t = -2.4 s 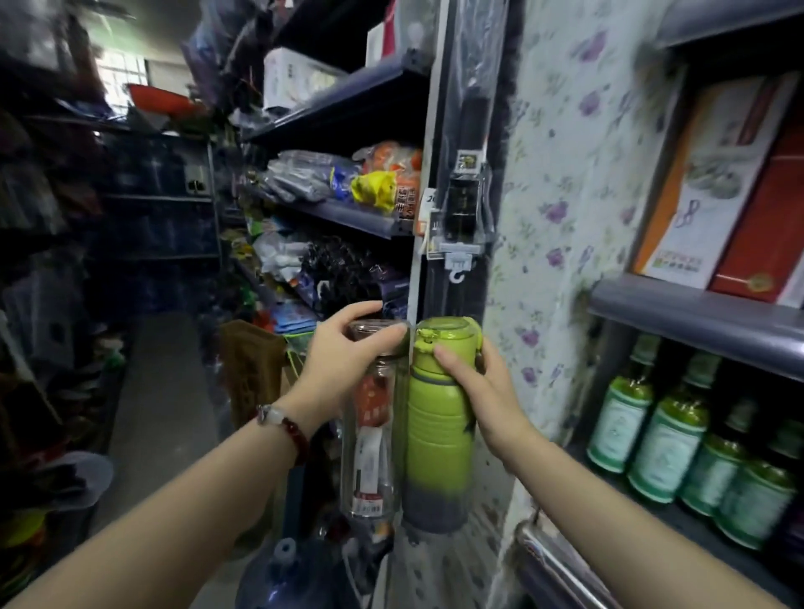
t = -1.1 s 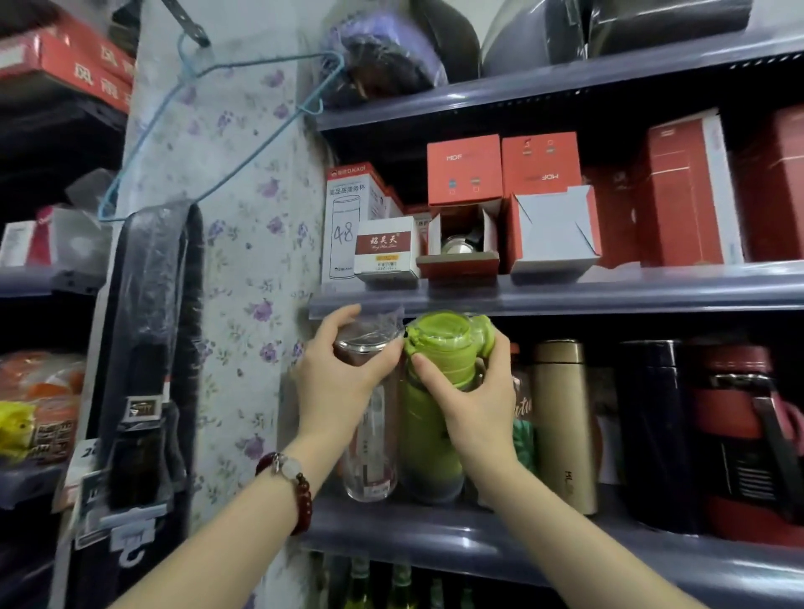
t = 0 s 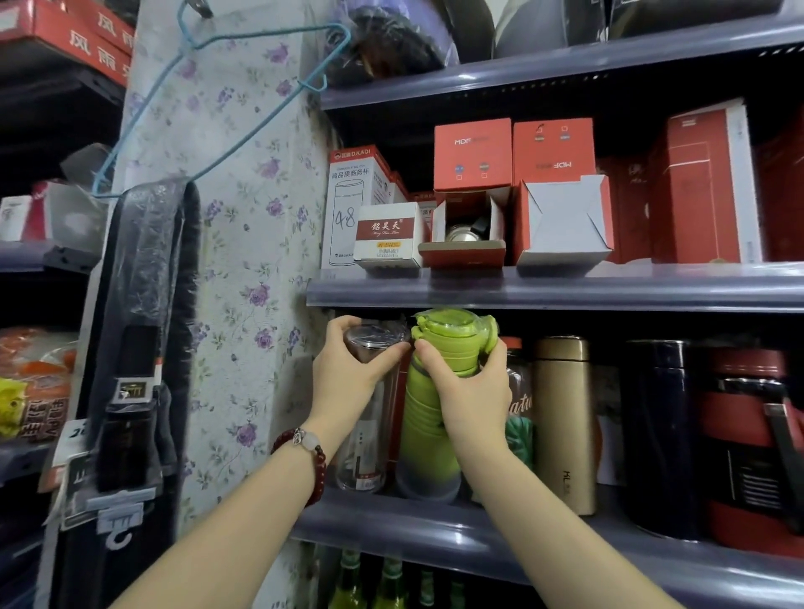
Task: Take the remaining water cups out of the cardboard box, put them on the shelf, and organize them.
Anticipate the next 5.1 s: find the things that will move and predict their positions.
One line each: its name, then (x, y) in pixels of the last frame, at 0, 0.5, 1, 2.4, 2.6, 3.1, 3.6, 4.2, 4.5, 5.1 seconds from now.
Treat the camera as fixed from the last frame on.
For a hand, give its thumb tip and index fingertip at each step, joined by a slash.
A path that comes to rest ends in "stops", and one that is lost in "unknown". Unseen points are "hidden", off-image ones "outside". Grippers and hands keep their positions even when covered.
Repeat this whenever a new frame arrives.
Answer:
lime green sport bottle: (436, 408) (425, 406) (414, 404) stops
clear leaf-print bottle with orange lid: (519, 421) (519, 421) (519, 421) (519, 421) (519, 421) (519, 421) (519, 421) (519, 421) (519, 421) (495, 411)
left hand: (405, 344)/(365, 317) (393, 337)/(353, 315) (383, 378)/(353, 336) (375, 446)/(342, 400) (370, 451)/(344, 404) (366, 443)/(345, 407) (377, 459)/(337, 411) (392, 438)/(363, 379) (528, 469)/(453, 402) (534, 457)/(470, 416)
right hand: (421, 345)/(464, 333) (415, 335)/(465, 329) (390, 336)/(442, 328) (377, 439)/(444, 402) (376, 446)/(433, 428) (380, 447)/(433, 419) (381, 449)/(430, 418) (456, 421)/(483, 398) (557, 448)/(599, 426) (538, 446)/(589, 426)

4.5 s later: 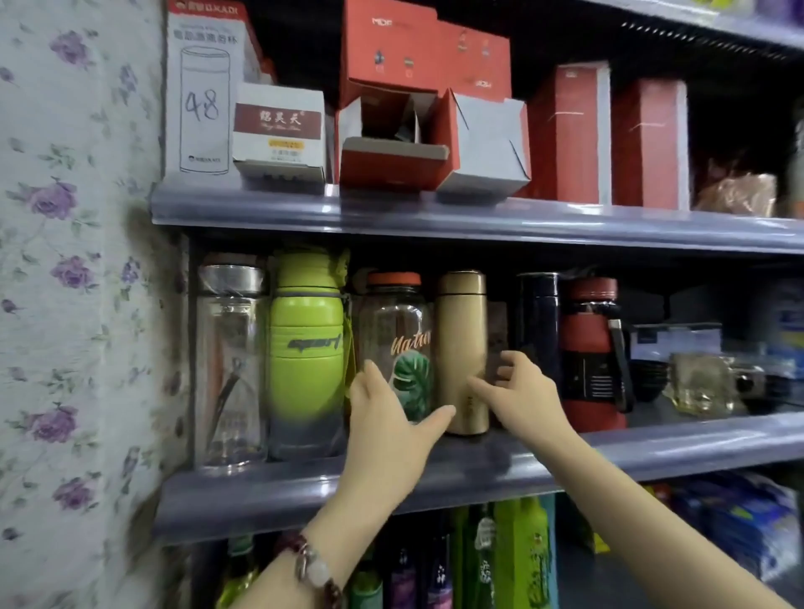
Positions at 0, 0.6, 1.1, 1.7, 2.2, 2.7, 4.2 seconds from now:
dark navy thermos: (538, 339) (538, 339) (538, 339) (538, 339) (538, 339) (538, 339) (553, 351)
red bottle with black band: (593, 354) (593, 354) (593, 354) (593, 354) (593, 354) (593, 354) (610, 354)
left hand: (454, 400)/(366, 344) (443, 390)/(377, 358) (437, 404)/(359, 331) (436, 414)/(359, 333) (436, 404)/(354, 342) (616, 390)/(541, 333) (591, 402)/(521, 337)
right hand: (467, 377)/(496, 353) (445, 379)/(483, 354) (444, 387)/(476, 348) (455, 404)/(469, 359) (463, 404)/(489, 352) (612, 388)/(649, 365) (595, 381)/(602, 353)

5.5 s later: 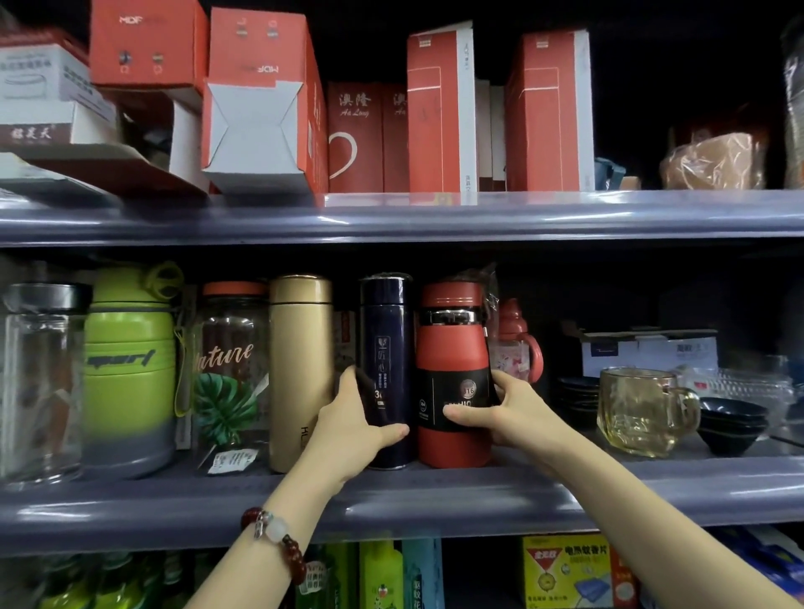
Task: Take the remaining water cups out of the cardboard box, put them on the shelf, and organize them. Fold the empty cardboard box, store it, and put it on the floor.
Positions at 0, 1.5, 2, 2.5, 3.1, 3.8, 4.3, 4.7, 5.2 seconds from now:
red bottle with black band: (454, 373) (451, 372) (471, 357) hidden hidden hidden hidden hidden hidden
left hand: (411, 428)/(361, 359) (395, 410)/(350, 361) (314, 457)/(296, 431) outside unknown
right hand: (443, 415)/(452, 382) (454, 405)/(484, 354) (386, 429)/(393, 390) outside unknown

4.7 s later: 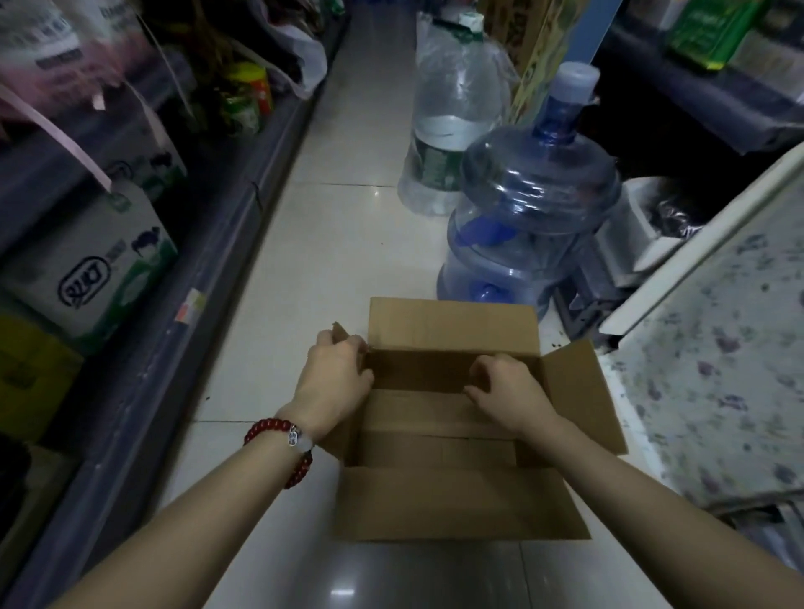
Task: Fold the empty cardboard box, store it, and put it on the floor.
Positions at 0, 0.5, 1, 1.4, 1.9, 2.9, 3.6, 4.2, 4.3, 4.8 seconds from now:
small brown cardboard box: (450, 424) (472, 428) (447, 425) (443, 414) (447, 396) (452, 460) (453, 466) (441, 433) (440, 430) (444, 422)
left hand: (371, 365)/(366, 342) (458, 393)/(442, 360) (410, 401)/(431, 371) (395, 332)/(383, 296) (409, 340)/(379, 289) (380, 404)/(380, 389) (380, 411)/(375, 405) (381, 383)/(385, 387) (385, 390)/(388, 385) (395, 400)/(390, 373)
right hand: (463, 385)/(469, 373) (559, 373)/(589, 343) (464, 393)/(472, 371) (474, 390)/(479, 366) (479, 384)/(474, 366) (528, 408)/(518, 397) (532, 536)/(547, 469) (497, 398)/(509, 368) (488, 397)/(506, 368) (482, 407)/(505, 369)

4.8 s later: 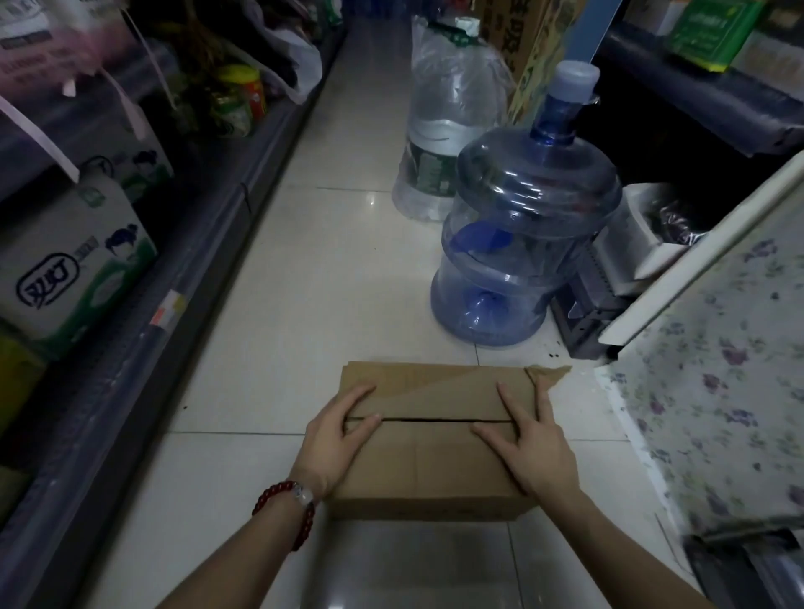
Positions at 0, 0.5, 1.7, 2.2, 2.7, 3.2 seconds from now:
small brown cardboard box: (435, 437) (419, 263) outside outside outside (333, 34)
left hand: (381, 413)/(377, 383) (258, 171)/(277, 156) outside outside outside (297, 26)/(298, 34)
right hand: (476, 421)/(500, 379) (530, 245)/(542, 208) outside outside outside (357, 33)/(369, 29)

